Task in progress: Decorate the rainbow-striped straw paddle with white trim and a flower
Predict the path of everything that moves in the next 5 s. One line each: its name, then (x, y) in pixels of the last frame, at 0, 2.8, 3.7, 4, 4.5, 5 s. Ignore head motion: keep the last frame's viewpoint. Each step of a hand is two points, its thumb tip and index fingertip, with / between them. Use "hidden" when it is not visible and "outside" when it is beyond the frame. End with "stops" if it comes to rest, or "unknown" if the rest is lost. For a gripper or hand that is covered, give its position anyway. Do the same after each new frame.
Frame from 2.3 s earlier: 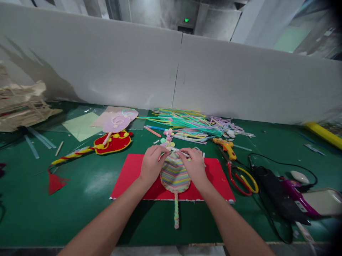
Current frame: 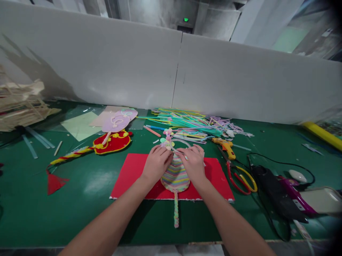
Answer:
short white trim strip: (175, 151) (176, 155) (184, 147) (186, 149) (184, 149) (180, 155)
left hand: (172, 155)/(173, 156) (172, 154)/(181, 153) (181, 161)/(182, 146) (182, 162)/(185, 145) (166, 156)/(180, 144) (163, 150)/(165, 153)

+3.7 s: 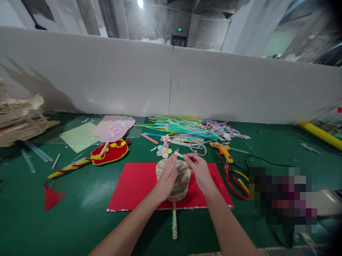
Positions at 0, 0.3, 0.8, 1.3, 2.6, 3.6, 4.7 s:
rainbow-striped straw paddle: (174, 180) (174, 180) (174, 180) (173, 180) (174, 173) (175, 172) (175, 165)
short white trim strip: (180, 155) (182, 157) (180, 156) (177, 163) (176, 166) (176, 166) (176, 162)
left hand: (177, 169)/(178, 154) (179, 171)/(180, 153) (163, 164)/(176, 152) (160, 158)/(162, 162) (166, 159)/(166, 156) (166, 158)/(166, 152) (173, 163)/(168, 154)
right hand: (184, 157)/(184, 158) (185, 158)/(185, 158) (185, 158)/(185, 160) (180, 164)/(181, 166) (182, 166)/(182, 167) (181, 166)/(182, 167) (182, 162)/(195, 143)

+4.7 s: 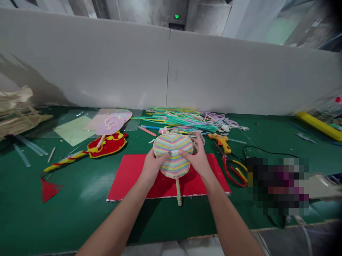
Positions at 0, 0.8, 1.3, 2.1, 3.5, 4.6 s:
rainbow-striped straw paddle: (174, 156) (174, 155) (177, 128) (176, 128) (182, 118) (184, 117)
short white trim strip: (175, 152) (174, 152) (177, 124) (175, 118) stops
left hand: (171, 153)/(166, 145) (171, 151)/(166, 143) (170, 122)/(169, 119) (168, 112)/(162, 109) (171, 123)/(173, 123) (171, 122)/(175, 123)
right hand: (180, 151)/(193, 133) (180, 151)/(188, 133) (184, 126)/(182, 120) (184, 118)/(178, 109) (179, 122)/(180, 117) (179, 121)/(178, 119)

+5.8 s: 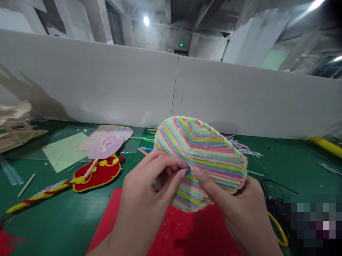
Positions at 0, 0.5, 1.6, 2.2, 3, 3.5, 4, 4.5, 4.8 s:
left hand: (179, 170)/(186, 173) (179, 171)/(187, 173) (181, 174)/(189, 175) (180, 174)/(188, 174) (178, 174)/(185, 175) (179, 176)/(185, 179) stops

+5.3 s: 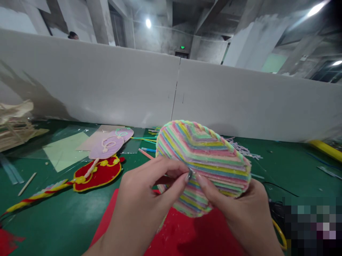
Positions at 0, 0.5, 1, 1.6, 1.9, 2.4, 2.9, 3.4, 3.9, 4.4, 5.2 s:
rainbow-striped straw paddle: (200, 168) (199, 166) (198, 166) (197, 167) (196, 169) (196, 170) (192, 170) (182, 171) (187, 176) stops
short white trim strip: (192, 171) (193, 171) (191, 170) (192, 170) (191, 171) (193, 171) (186, 162) (183, 162) (187, 165) stops
left hand: (181, 178)/(189, 180) (181, 177)/(188, 176) (180, 173)/(188, 176) (180, 174)/(189, 176) (180, 174)/(186, 180) (180, 178)/(188, 179) (169, 155)/(154, 134) (174, 160)/(173, 147) (179, 161)/(176, 148) (180, 158)/(176, 147) (179, 158)/(175, 149)
right hand: (196, 176)/(197, 169) (196, 176)/(197, 170) (196, 175)/(196, 170) (196, 176)/(195, 168) (195, 177)/(195, 170) (196, 176)/(195, 168) (200, 167)/(196, 159) (191, 163)/(187, 146) (198, 168)/(190, 146) (196, 166)/(191, 145) (196, 163)/(190, 148)

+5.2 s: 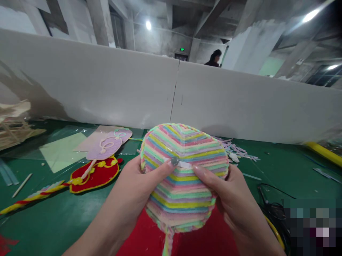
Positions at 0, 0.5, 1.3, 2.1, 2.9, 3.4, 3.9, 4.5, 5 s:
rainbow-striped straw paddle: (183, 176) (186, 165) (190, 167) (190, 167) (190, 166) (189, 164) (188, 166) (189, 166) (190, 163)
short white trim strip: (185, 165) (175, 159) (184, 168) (184, 169) (183, 167) (182, 165) (181, 166) (182, 167) hidden
left hand: (177, 159)/(174, 150) (166, 164)/(164, 152) (174, 171)/(179, 172) (175, 171)/(180, 175) (172, 169)/(179, 174) (172, 169)/(179, 172) (170, 167)/(177, 171) (171, 170)/(177, 172) (170, 174)/(178, 173)
right hand: (194, 165)/(188, 149) (193, 166)/(190, 159) (189, 172)/(190, 157) (189, 171)/(189, 163) (188, 170)/(188, 161) (188, 171)/(187, 163) (187, 170)/(187, 161) (187, 172)/(187, 163) (186, 173)/(186, 166)

